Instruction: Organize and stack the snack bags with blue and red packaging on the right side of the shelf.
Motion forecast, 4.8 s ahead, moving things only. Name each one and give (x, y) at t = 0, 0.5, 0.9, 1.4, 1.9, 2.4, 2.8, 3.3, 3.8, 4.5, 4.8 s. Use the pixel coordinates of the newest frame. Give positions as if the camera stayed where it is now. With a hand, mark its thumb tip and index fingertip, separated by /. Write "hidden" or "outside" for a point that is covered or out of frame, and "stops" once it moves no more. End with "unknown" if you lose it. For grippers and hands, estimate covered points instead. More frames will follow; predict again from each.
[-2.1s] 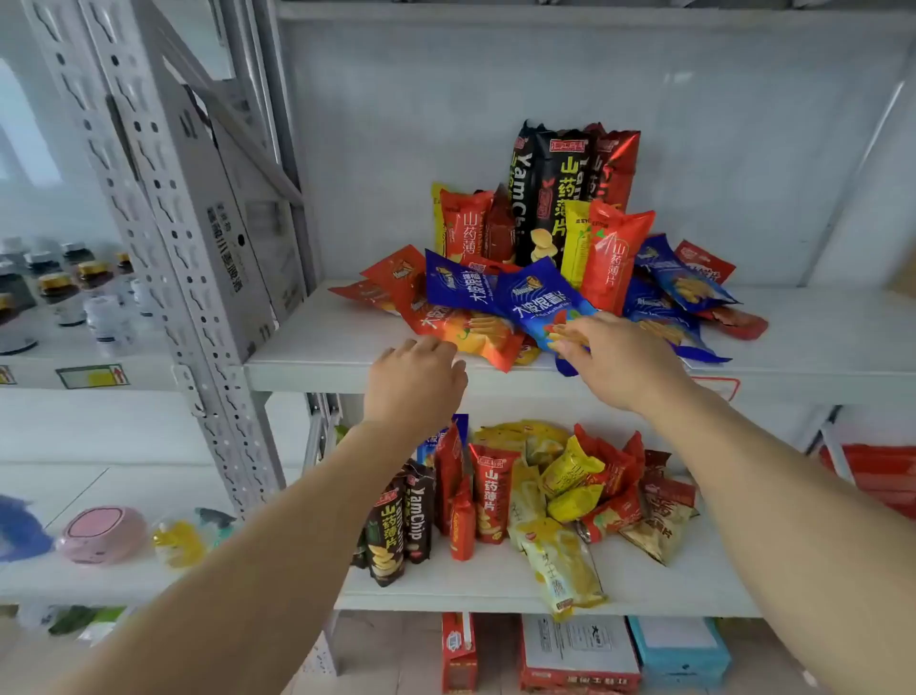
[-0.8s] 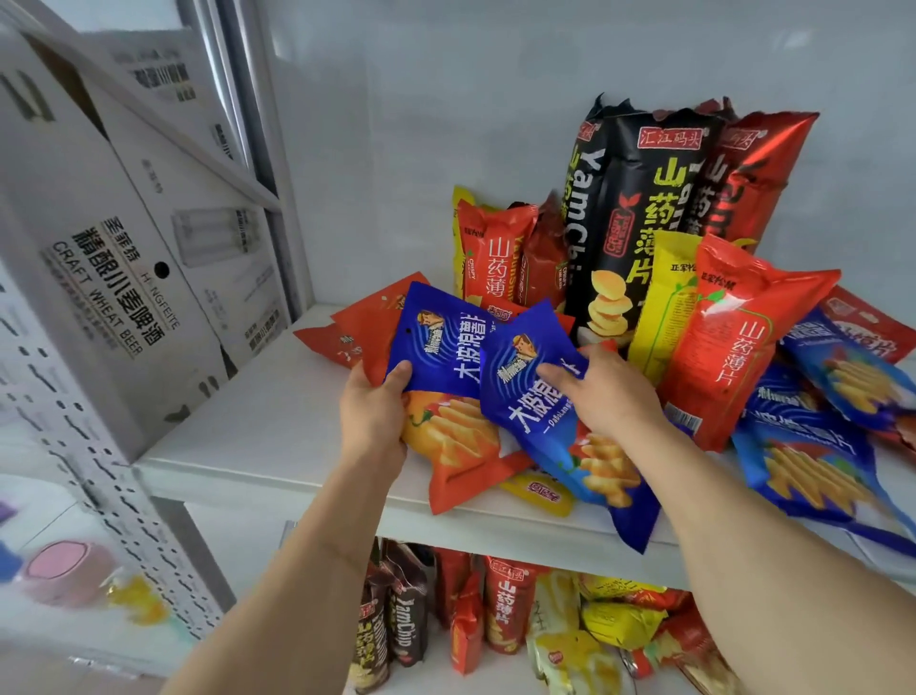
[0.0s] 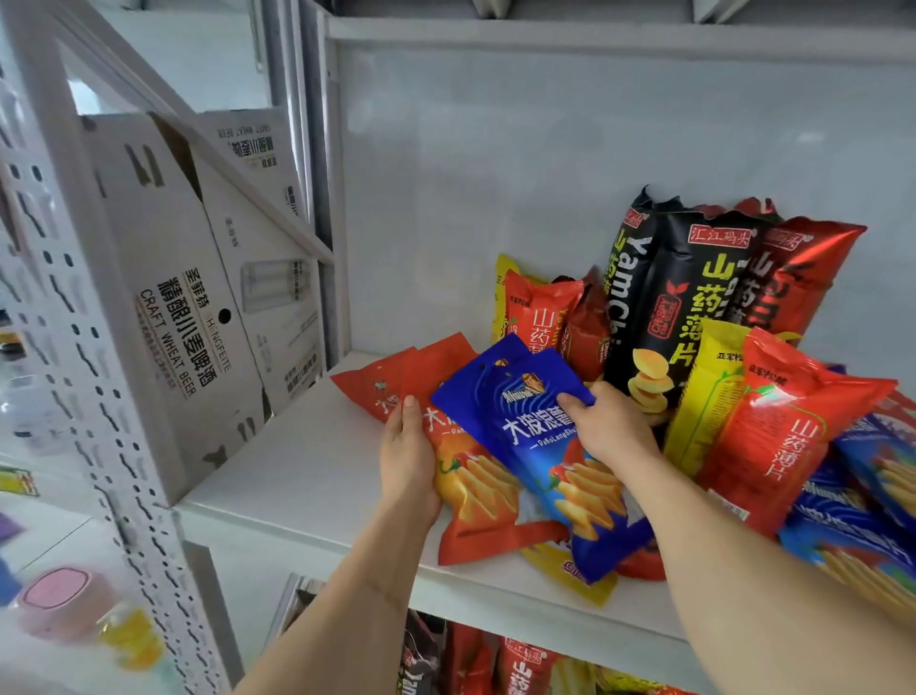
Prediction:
blue wavy chip bag: (544, 456) (533, 470) (494, 447) (494, 473) (500, 483) (452, 460) (460, 448) (487, 511) (489, 497) outside outside
blue and orange chip bags: (472, 473) (463, 463) (420, 457) (409, 488) (423, 491) (376, 473) (377, 462) (418, 474) (419, 490) outside outside
small red snack bag: hidden (661, 483) (661, 483) (636, 514) (605, 494) (596, 445) (618, 415) (505, 451) (516, 448) outside outside
left hand: (415, 396)/(421, 393) (493, 402)/(467, 386) (441, 420)/(440, 414) (440, 427)/(439, 418) (449, 446)/(453, 443) (402, 420)/(407, 419) (410, 398)/(412, 398) (444, 404)/(456, 415) (440, 406)/(460, 420) (769, 523)/(772, 535) outside
right hand: (560, 390)/(576, 403) (548, 392)/(580, 417) (570, 379)/(570, 422) (643, 426)/(642, 455) (636, 424)/(635, 465) (649, 390)/(636, 408) (667, 354)/(656, 373) (552, 400)/(548, 430) (525, 429)/(540, 449) outside outside

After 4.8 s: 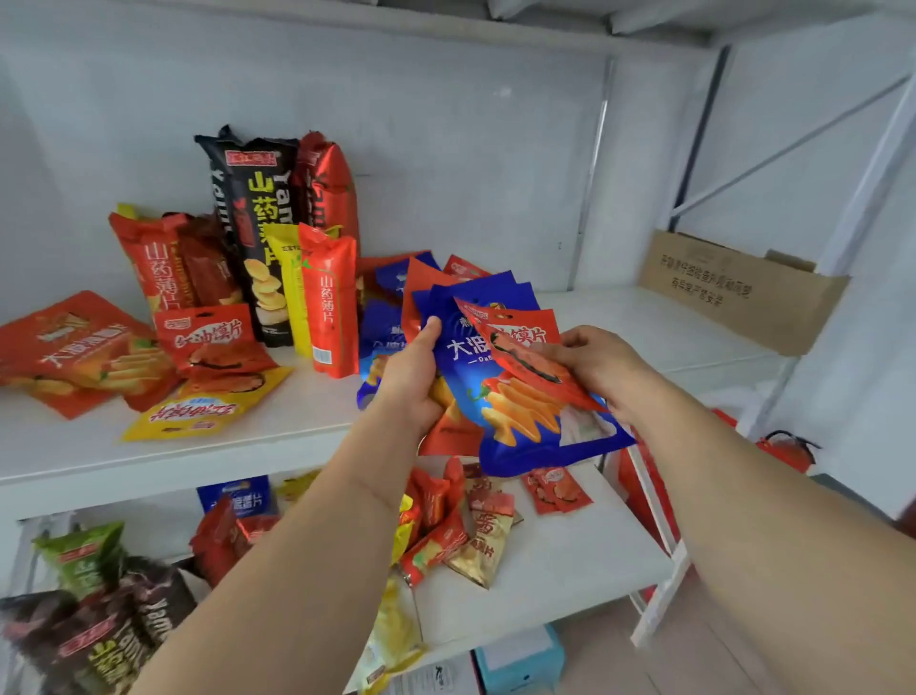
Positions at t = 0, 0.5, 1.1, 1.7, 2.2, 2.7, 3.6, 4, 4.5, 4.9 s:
blue wavy chip bag: (515, 394) (621, 310) (651, 281) (649, 290) stops
blue and orange chip bags: (444, 394) (565, 329) (590, 305) (583, 275) stops
small red snack bag: (527, 358) (623, 312) (625, 294) stops
blue wavy chip bag: (401, 275) (401, 275) (401, 275) (401, 275) (451, 289) (509, 281) (559, 269) (532, 303) (511, 293) (484, 292)
blue wavy chip bag: (379, 351) (379, 351) (379, 351) (379, 351) (418, 373) (422, 388) (478, 329) (509, 357) (490, 351) (459, 355)
small red snack bag: (491, 343) (491, 343) (491, 343) (491, 343) (491, 343) (491, 343) (491, 343) (491, 343) (491, 343) (548, 325)
left hand: (445, 324)/(460, 337) (561, 282)/(573, 293) (583, 267)/(587, 283) (469, 253)/(464, 257) (385, 309)/(361, 301) (382, 340)/(363, 339) (423, 305)/(414, 299) (480, 295)/(467, 300) (467, 295)/(451, 288) (439, 289)/(428, 282)
right hand: (523, 340)/(540, 348) (622, 295)/(631, 301) (634, 270)/(637, 272) (510, 261)/(515, 278) (455, 299)/(459, 303) (519, 285)/(513, 293) (556, 269)/(554, 285) (536, 303)/(537, 320) (570, 301)/(575, 315) (558, 294)/(574, 310)

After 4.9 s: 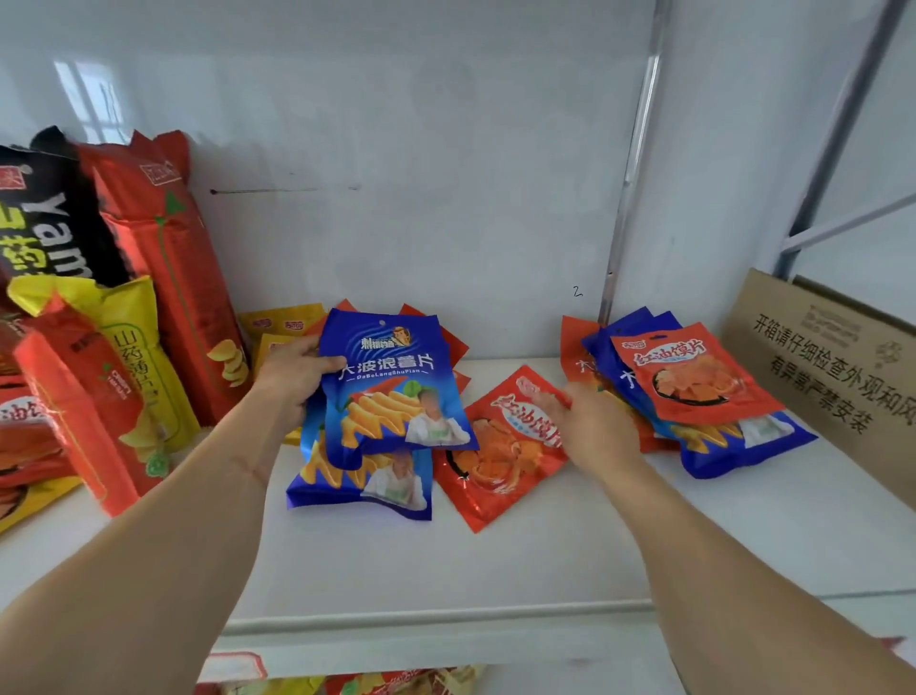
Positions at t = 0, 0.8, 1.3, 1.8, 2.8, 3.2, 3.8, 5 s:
blue wavy chip bag: (391, 384) (577, 384) (558, 382) (558, 382) (558, 382) (558, 382) (558, 382) hidden
blue wavy chip bag: (361, 470) (550, 468) (538, 465) stops
small red snack bag: (504, 444) (667, 388) stops
orange chip bag with small red bag: (326, 353) (326, 353) (326, 353) (373, 391) (378, 412) (405, 360) (372, 413) (588, 380)
bunch of small yellow snack bags: (279, 344) (279, 344) (279, 344) (275, 368) (294, 364) (322, 400) (308, 391) (509, 369)
left hand: (351, 361)/(345, 346) (520, 356)/(504, 355) (337, 350)/(291, 340) (302, 353)/(263, 374) (325, 349)/(327, 370) (284, 334)/(295, 359) (259, 351)/(265, 369) (485, 310)/(510, 329)
right hand: (532, 389)/(560, 420) (629, 303)/(658, 294) (428, 343)/(457, 341) (401, 369)/(437, 370) (389, 360)/(396, 353) (415, 307)/(420, 311) (384, 363)/(387, 363) (573, 332)/(580, 326)

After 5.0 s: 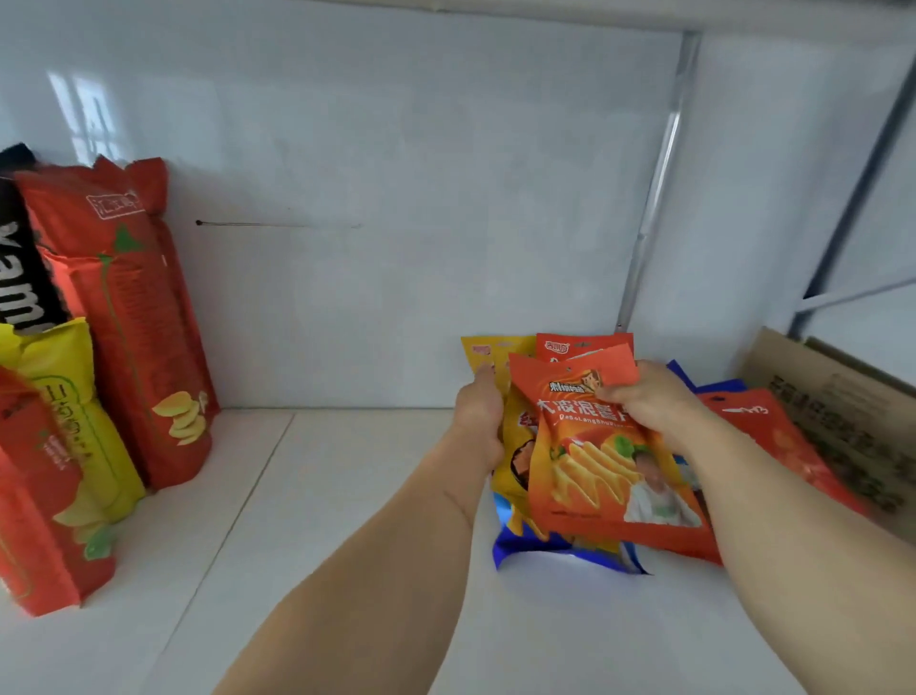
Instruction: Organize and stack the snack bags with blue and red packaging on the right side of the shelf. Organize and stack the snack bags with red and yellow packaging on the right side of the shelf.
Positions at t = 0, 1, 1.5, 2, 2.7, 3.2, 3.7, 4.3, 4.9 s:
orange chip bag with small red bag: (604, 447) (483, 448) stops
bunch of small yellow snack bags: (512, 423) (489, 416) stops
left hand: (490, 362)/(516, 382) (258, 497)/(256, 499) outside outside outside outside outside outside outside
right hand: (585, 388)/(591, 381) (374, 463)/(386, 460) outside outside outside outside outside outside outside

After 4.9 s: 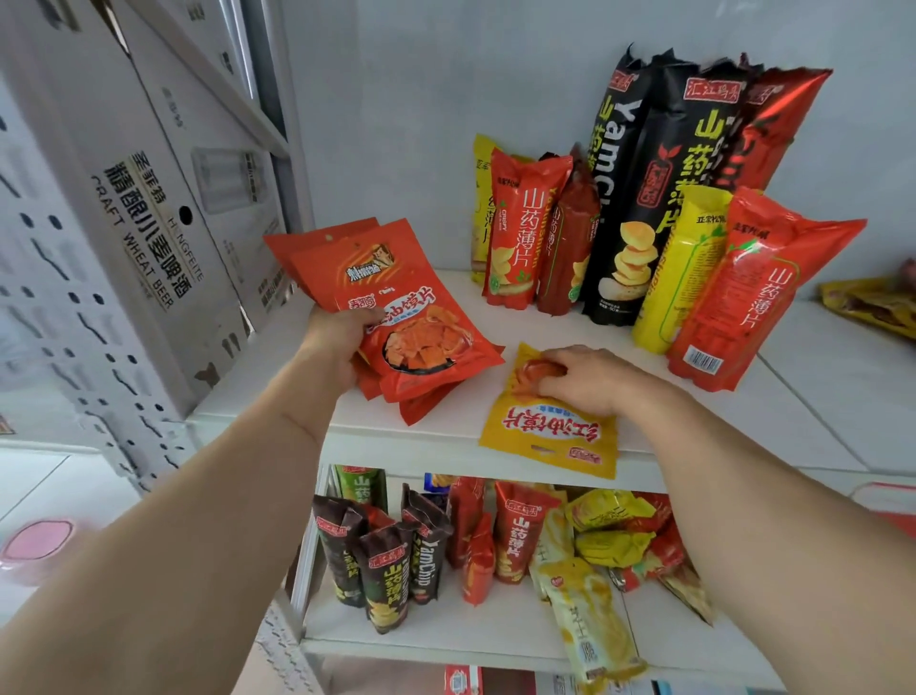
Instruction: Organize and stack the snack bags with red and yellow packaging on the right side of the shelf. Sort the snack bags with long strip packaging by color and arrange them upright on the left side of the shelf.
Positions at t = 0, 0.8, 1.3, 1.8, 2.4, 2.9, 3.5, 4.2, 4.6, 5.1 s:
pair of orange chip bags: (365, 287) (399, 295) (586, 333) outside outside outside stops
small red snack bag: (422, 341) (452, 363) (633, 459) outside outside outside outside stops
small yellow snack bag: (555, 416) (619, 340) (700, 422) outside outside outside outside hidden hidden hidden
left hand: (393, 310)/(375, 298) (423, 324)/(402, 308) (614, 368)/(595, 365) outside outside outside outside (812, 351)/(819, 349) (804, 367)/(804, 371) (691, 328)/(678, 333)
right hand: (521, 381)/(538, 354) (669, 326)/(662, 345) (743, 387)/(741, 430) outside outside outside outside (865, 312)/(856, 317) (837, 325)/(829, 331) (786, 307)/(787, 288)

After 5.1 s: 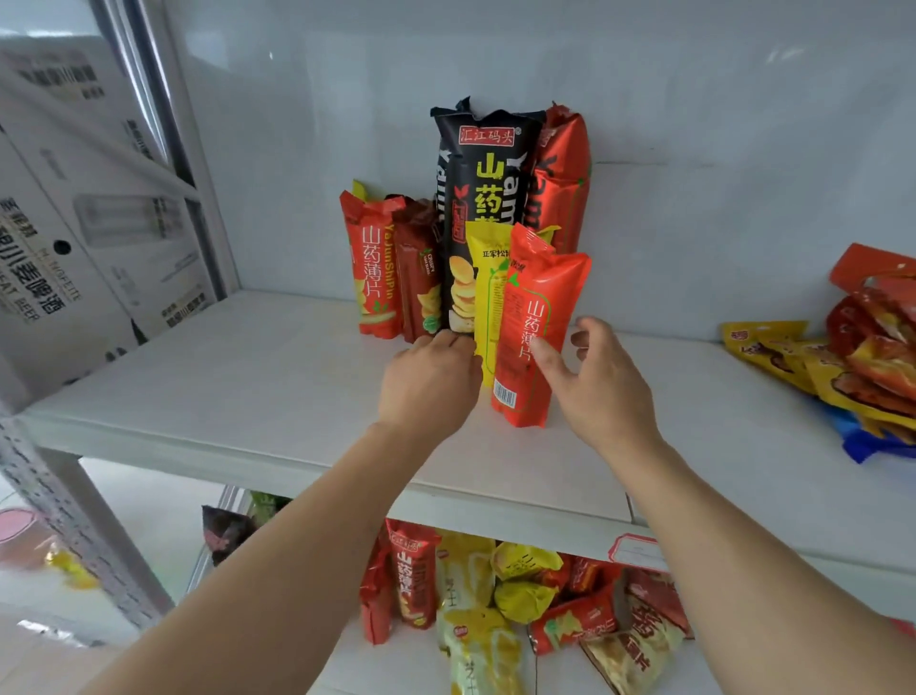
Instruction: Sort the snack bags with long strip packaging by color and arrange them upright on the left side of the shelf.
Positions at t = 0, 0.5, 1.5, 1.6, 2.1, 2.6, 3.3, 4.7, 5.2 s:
long red yam chip pack: (535, 327) (527, 327) (422, 317) (416, 318) (422, 313) (420, 301) (279, 260) (265, 254) (265, 254)
long red yam chip pack: (374, 265) (374, 265) (374, 264) (375, 264) (374, 272) (373, 270) (241, 249) (222, 244) (222, 244)
long dark red yam chip pack: (418, 275) (418, 275) (418, 275) (418, 275) (418, 275) (418, 275) (418, 275) (422, 276) (317, 291)
long yellow yam chip pack: (490, 298) (490, 298) (490, 298) (490, 298) (490, 298) (490, 298) (490, 298) (517, 304) (411, 308)
left hand: (470, 359)/(460, 363) (438, 333)/(438, 333) (374, 295)/(358, 278) (380, 294)/(367, 275) (384, 308)/(375, 283) (374, 304)/(371, 287) (253, 286)/(246, 268) (435, 306)/(413, 279) (332, 330)/(316, 291)
right hand: (535, 339)/(573, 322) (479, 369)/(550, 350) (379, 368)/(442, 333) (371, 368)/(440, 336) (389, 361)/(425, 337) (390, 342)/(430, 319) (253, 294)/(292, 285) (469, 335)/(530, 317) (362, 349)/(422, 332)

